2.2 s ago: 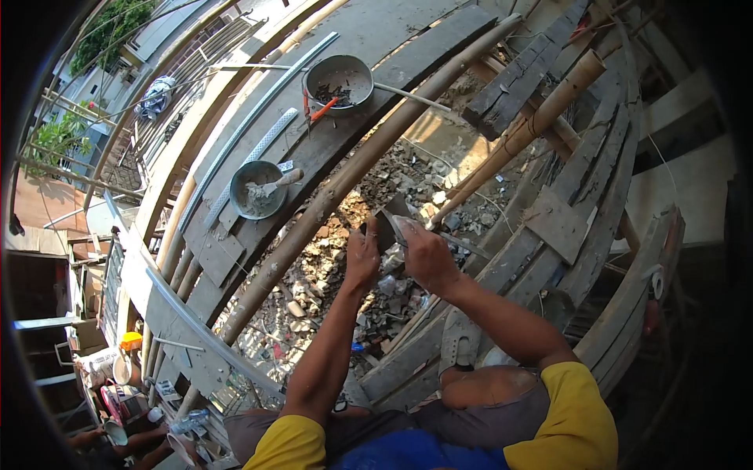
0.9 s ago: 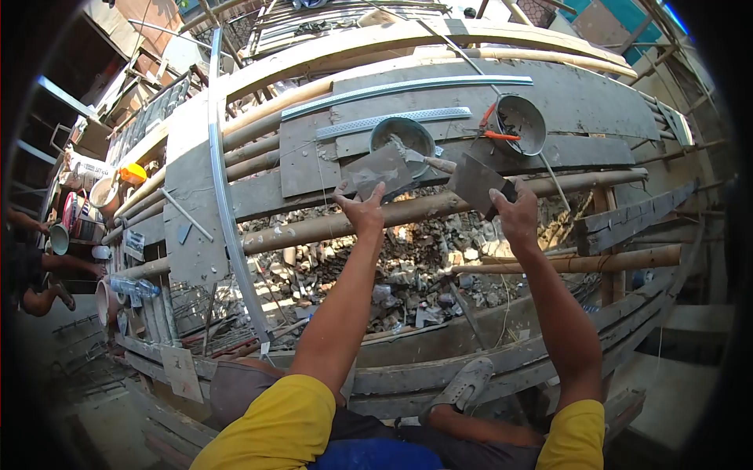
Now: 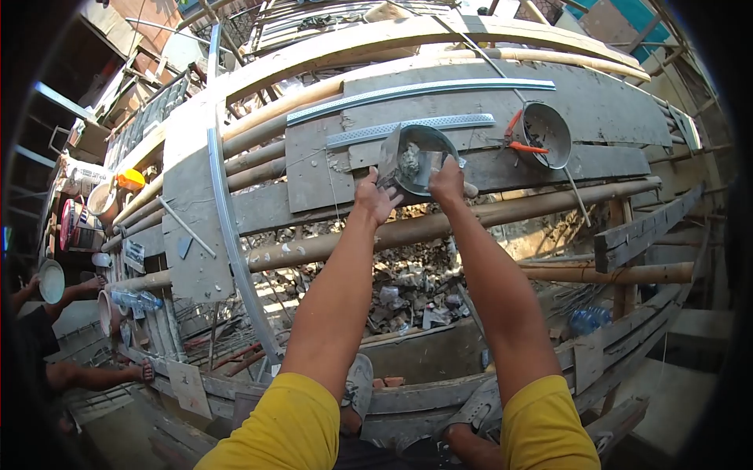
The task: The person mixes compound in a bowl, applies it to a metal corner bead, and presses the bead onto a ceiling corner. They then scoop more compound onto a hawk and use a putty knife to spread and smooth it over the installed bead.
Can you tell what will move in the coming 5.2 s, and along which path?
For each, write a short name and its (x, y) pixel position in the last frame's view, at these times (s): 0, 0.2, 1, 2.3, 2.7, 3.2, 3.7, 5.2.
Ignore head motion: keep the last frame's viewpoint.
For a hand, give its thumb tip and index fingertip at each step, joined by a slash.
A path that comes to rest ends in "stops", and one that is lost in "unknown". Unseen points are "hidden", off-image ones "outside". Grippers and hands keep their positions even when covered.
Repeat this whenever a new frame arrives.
wide steel scraper with black grip: (389, 159) (391, 153) (374, 148) (667, 169) (673, 170) (632, 159) (668, 182) (681, 132)
steel putty scraper with black grip: (433, 168) (418, 162) (436, 147) (584, 341) (606, 328) (619, 290) (676, 224) hidden
left hand: (374, 167)/(390, 166) (375, 168)/(388, 166) (354, 154)/(361, 156) (654, 112)/(660, 131) (666, 127)/(671, 150) (618, 120)/(621, 139) (669, 139)/(664, 154) (670, 107)/(674, 120)
right hand: (432, 171)/(440, 166) (423, 164)/(428, 156) (439, 151)/(443, 142) (578, 353)/(589, 336) (599, 338)/(605, 326) (616, 296)/(616, 289) (675, 239)/(673, 226) unknown

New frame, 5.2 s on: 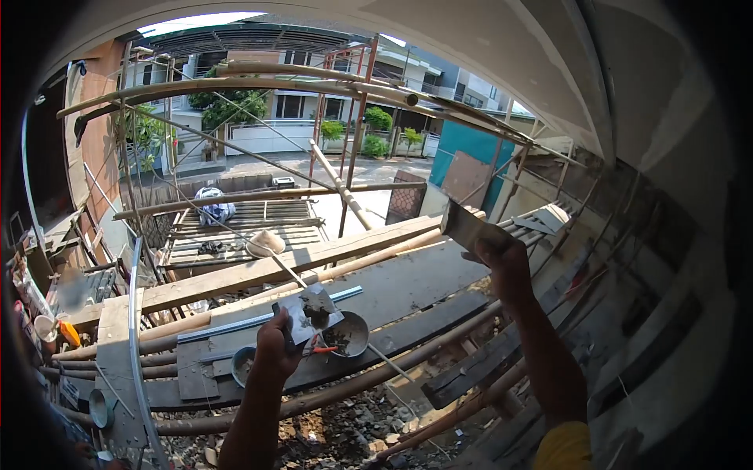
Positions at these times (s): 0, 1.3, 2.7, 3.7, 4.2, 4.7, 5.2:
wide steel scraper with black grip: (308, 313) (331, 327) (350, 353) (317, 336) (339, 341) (345, 342) (349, 350)
steel putty scraper with black grip: (466, 228) hidden (426, 338) outside hidden hidden hidden
left hand: (283, 309)/(297, 311) (307, 324)/(314, 321) (326, 335)/(341, 329) (297, 324)/(310, 316) (319, 331)/(327, 325) (325, 330)/(334, 324) (327, 336)/(337, 330)

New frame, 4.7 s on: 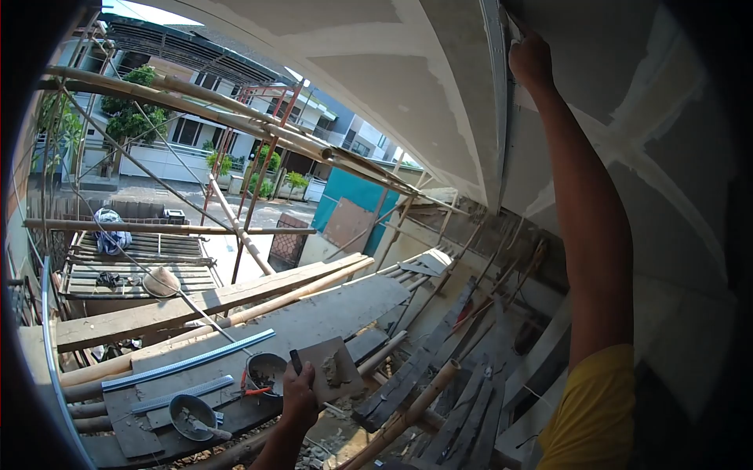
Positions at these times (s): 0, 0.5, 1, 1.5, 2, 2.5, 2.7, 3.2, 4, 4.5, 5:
wide steel scraper with black grip: (326, 370) (336, 374) (334, 373) (336, 372) (335, 373) (346, 376) (350, 377) (344, 376) stops
steel putty scraper with black grip: (512, 26) (513, 18) (507, 13) (518, 11) outside outside outside (527, 9) (523, 18) outside outside
left hand: (307, 363)/(312, 357) (317, 366)/(321, 361) (313, 365)/(319, 362) (315, 365)/(321, 363) (316, 365)/(322, 361) (327, 369)/(331, 363) (329, 370)/(332, 362) (325, 368)/(327, 362) stops
right hand: (517, 42)/(511, 16) (517, 35)/(513, 11) (508, 24)/(506, 2) (523, 28)/(518, 5) (507, 8)/outside (526, 9)/outside (518, 3)/outside (530, 21)/(527, 1) (525, 31)/(523, 10) outside outside

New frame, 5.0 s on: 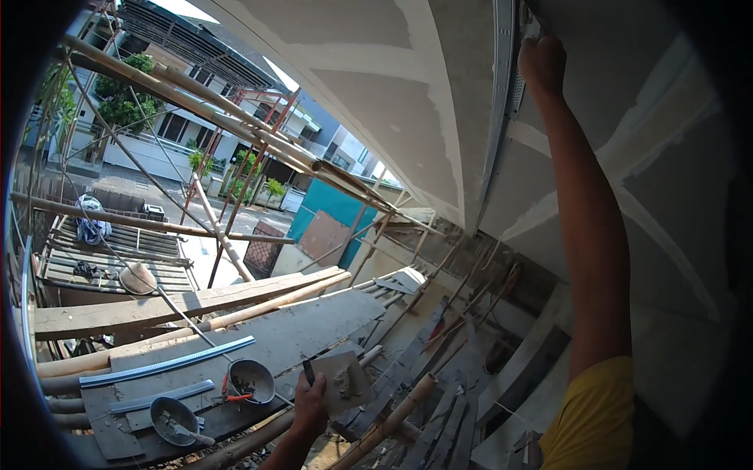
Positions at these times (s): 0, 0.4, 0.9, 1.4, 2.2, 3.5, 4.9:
wide steel scraper with black grip: (339, 381) (342, 383) (351, 385) (349, 387) (352, 387) (330, 368) (305, 372)
steel putty scraper with black grip: (531, 25) (521, 28) (526, 6) (534, 8) (525, 40) (395, 396) (406, 393)
left hand: (321, 374)/(323, 369) (325, 377)/(327, 372) (333, 379)/(335, 374) (330, 379)/(332, 372) (332, 381)/(336, 375) (316, 381)/(308, 368) (283, 370)/(288, 371)
right hand: (529, 36)/(531, 18) (520, 41)/(522, 19) (533, 19)/outside (537, 25)/outside (523, 61)/(517, 31) (410, 394)/(398, 389) (410, 402)/(409, 396)

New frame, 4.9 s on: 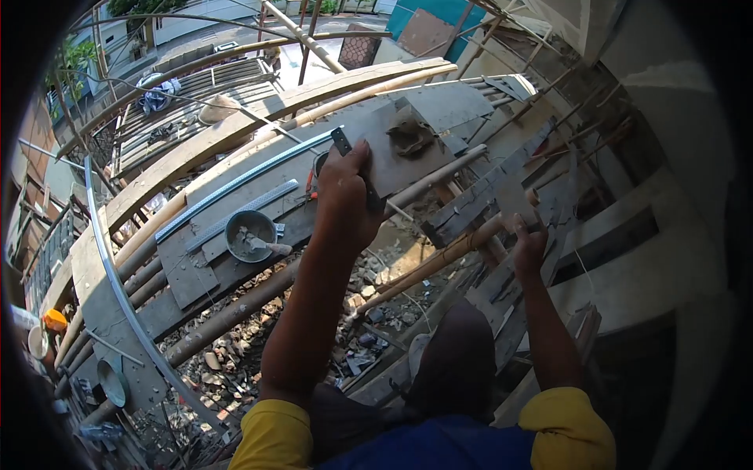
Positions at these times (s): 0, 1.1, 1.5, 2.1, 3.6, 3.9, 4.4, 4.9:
wide steel scraper with black grip: (394, 147) (410, 137) (445, 170) (465, 161) (529, 166) (536, 142) (545, 140) (538, 130)
steel putty scraper with black grip: (515, 204) (544, 194) (526, 167) (522, 174) (517, 167) (530, 151) (566, 141) (611, 51)
left hand: (361, 143)/(369, 145) (390, 130)/(399, 128) (433, 161)/(438, 162) (468, 154)/(451, 154) (530, 155)/(518, 154) (537, 129)/(524, 132) (543, 122)/(531, 125) (535, 119)/(532, 122)
right hand: (518, 218)/(518, 210) (545, 197)/(547, 196) (525, 179)/(528, 164) (523, 181)/(521, 171) (523, 175)/(520, 174) (537, 161)/(532, 153) (571, 147)/(572, 146) (616, 64)/(612, 52)

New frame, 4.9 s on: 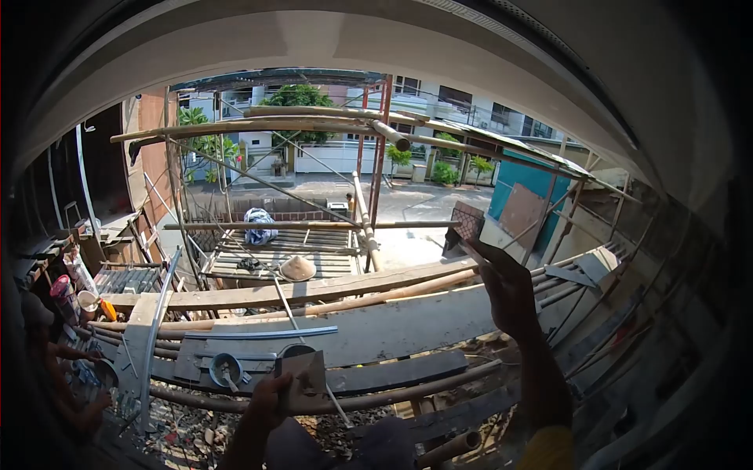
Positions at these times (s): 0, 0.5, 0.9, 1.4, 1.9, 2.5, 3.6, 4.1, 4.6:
wide steel scraper with black grip: (302, 381) (297, 417) (292, 420) (302, 419) (294, 423) (293, 377) (259, 373) (292, 408) (292, 408)
steel putty scraper with black grip: (466, 244) (447, 12) outside (422, 1) (455, 2) (295, 342) (338, 199) outside outside
left hand: (287, 370)/(297, 372) (283, 414)/(291, 413) (278, 417)/(284, 416) (288, 416)/(295, 415) (282, 421)/(290, 417) (277, 370)/(291, 369) (240, 368)/(242, 355) (275, 404)/(278, 393) (272, 402)/(273, 391)
right hand: (484, 266)/(474, 242) (469, 33)/(447, 0) (445, 14)/outside (430, 27)/(435, 3) (478, 33)/outside (335, 366)/(296, 355) (394, 226)/(354, 205) outside (363, 4)/outside

